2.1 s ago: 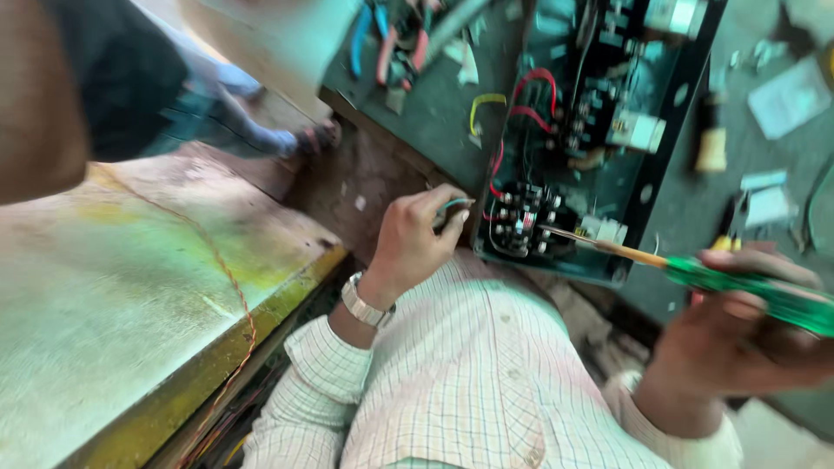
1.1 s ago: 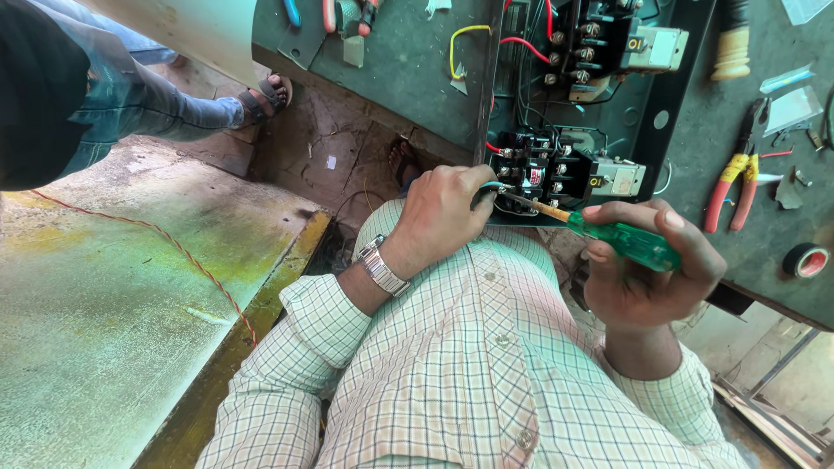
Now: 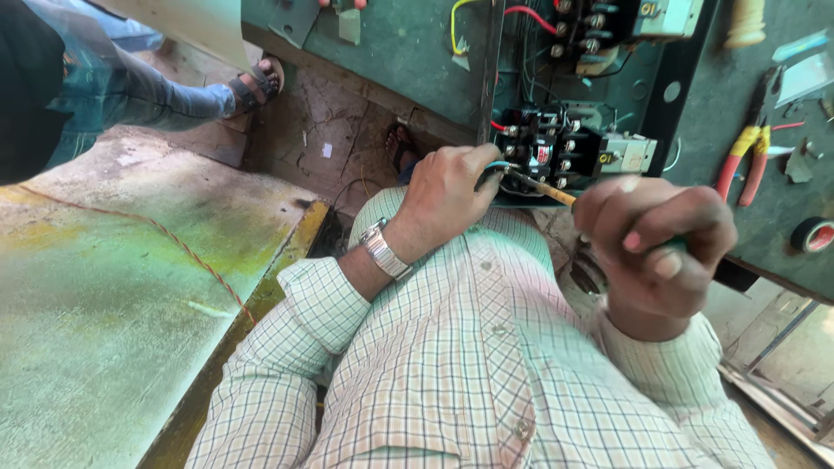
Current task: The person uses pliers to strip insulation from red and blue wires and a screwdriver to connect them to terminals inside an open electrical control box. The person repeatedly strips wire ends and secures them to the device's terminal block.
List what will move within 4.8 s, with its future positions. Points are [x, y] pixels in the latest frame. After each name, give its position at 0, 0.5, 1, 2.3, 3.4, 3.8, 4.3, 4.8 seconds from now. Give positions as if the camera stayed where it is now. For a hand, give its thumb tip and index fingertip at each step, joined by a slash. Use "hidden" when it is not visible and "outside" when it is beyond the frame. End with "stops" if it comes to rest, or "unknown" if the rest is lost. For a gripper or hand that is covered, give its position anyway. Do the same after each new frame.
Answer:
short blue wire: [494, 165] [491, 162] [471, 151] [471, 160] [470, 196] [469, 209] [456, 127] [480, 113]
left hand: [500, 178]/[495, 165] [494, 176]/[493, 159] [480, 156]/[483, 138] [488, 163]/[488, 150] [509, 199]/[515, 168] [499, 195]/[532, 192] [511, 156]/[531, 156] [481, 135]/[507, 153]
right hand: [659, 268]/[636, 249] [602, 255]/[627, 226] [605, 239]/[624, 210] [609, 239]/[632, 212] [521, 175]/[527, 158] [521, 190]/[520, 174] [537, 174]/[524, 170] [538, 172]/[543, 151]

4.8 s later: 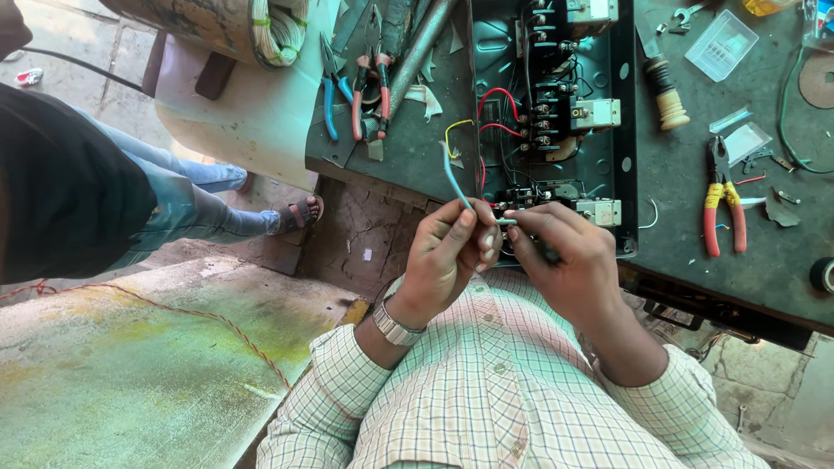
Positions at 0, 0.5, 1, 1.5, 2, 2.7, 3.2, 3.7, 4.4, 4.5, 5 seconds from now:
green-handled screwdriver: hidden [618, 220] [558, 205] [539, 184] [692, 169] [709, 180] [680, 184] stops
red and yellow pliers: [721, 194] [721, 194] [721, 194] [721, 194] [721, 194] [721, 194] [694, 205] [706, 288] [671, 301] [667, 301] [647, 312]
short blue wire: [461, 195] [511, 210] [486, 208] [485, 211] [511, 256] [550, 248] [571, 252] [612, 262] [621, 274] [622, 276] [648, 277]
left hand: [465, 210]/[487, 221] [500, 218]/[486, 248] [477, 210]/[479, 236] [474, 239]/[481, 222] [509, 260]/[514, 248] [577, 236]/[576, 229] [599, 247]/[595, 242] [642, 252]/[646, 245] [648, 266]/[662, 251] [653, 270]/[668, 253] [635, 281]/[655, 269]
right hand: [514, 232]/[513, 216] [525, 284]/[517, 267] [519, 208]/[513, 186] [513, 200]/[519, 188] [674, 126]/[654, 108] [691, 215]/[697, 195] [678, 231]/[712, 205] [691, 306]/[665, 293] [668, 326]/[652, 286] [653, 325]/[646, 302] [634, 334]/[635, 333]

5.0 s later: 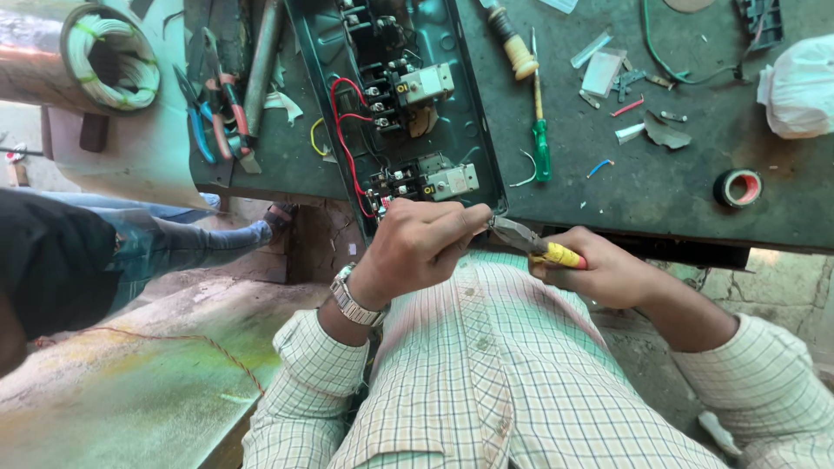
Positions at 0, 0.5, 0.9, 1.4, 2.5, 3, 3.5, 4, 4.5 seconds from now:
red and yellow pliers: [547, 250] [563, 229] [559, 225] [580, 266] [577, 195] [591, 257] [593, 154] [595, 140] [595, 140]
short blue wire: [483, 224] [475, 224] [474, 223] hidden [481, 203] [450, 203] [420, 203] [501, 162] [570, 161]
left hand: [474, 231]/[484, 214] [468, 230]/[477, 215] [471, 229]/[478, 214] [472, 248]/[485, 236] [481, 214]/[485, 197] [473, 238]/[488, 222] [430, 201]/[432, 190] [508, 215]/[513, 199] [532, 223]/[535, 192]
right hand: [539, 276]/[544, 275] [568, 250]/[551, 180] [582, 235]/[564, 166] [562, 274]/[566, 279] [611, 197]/[580, 138] [607, 267]/[597, 286] [584, 181]/[602, 130] [558, 212]/[551, 176] [551, 213]/[543, 192]

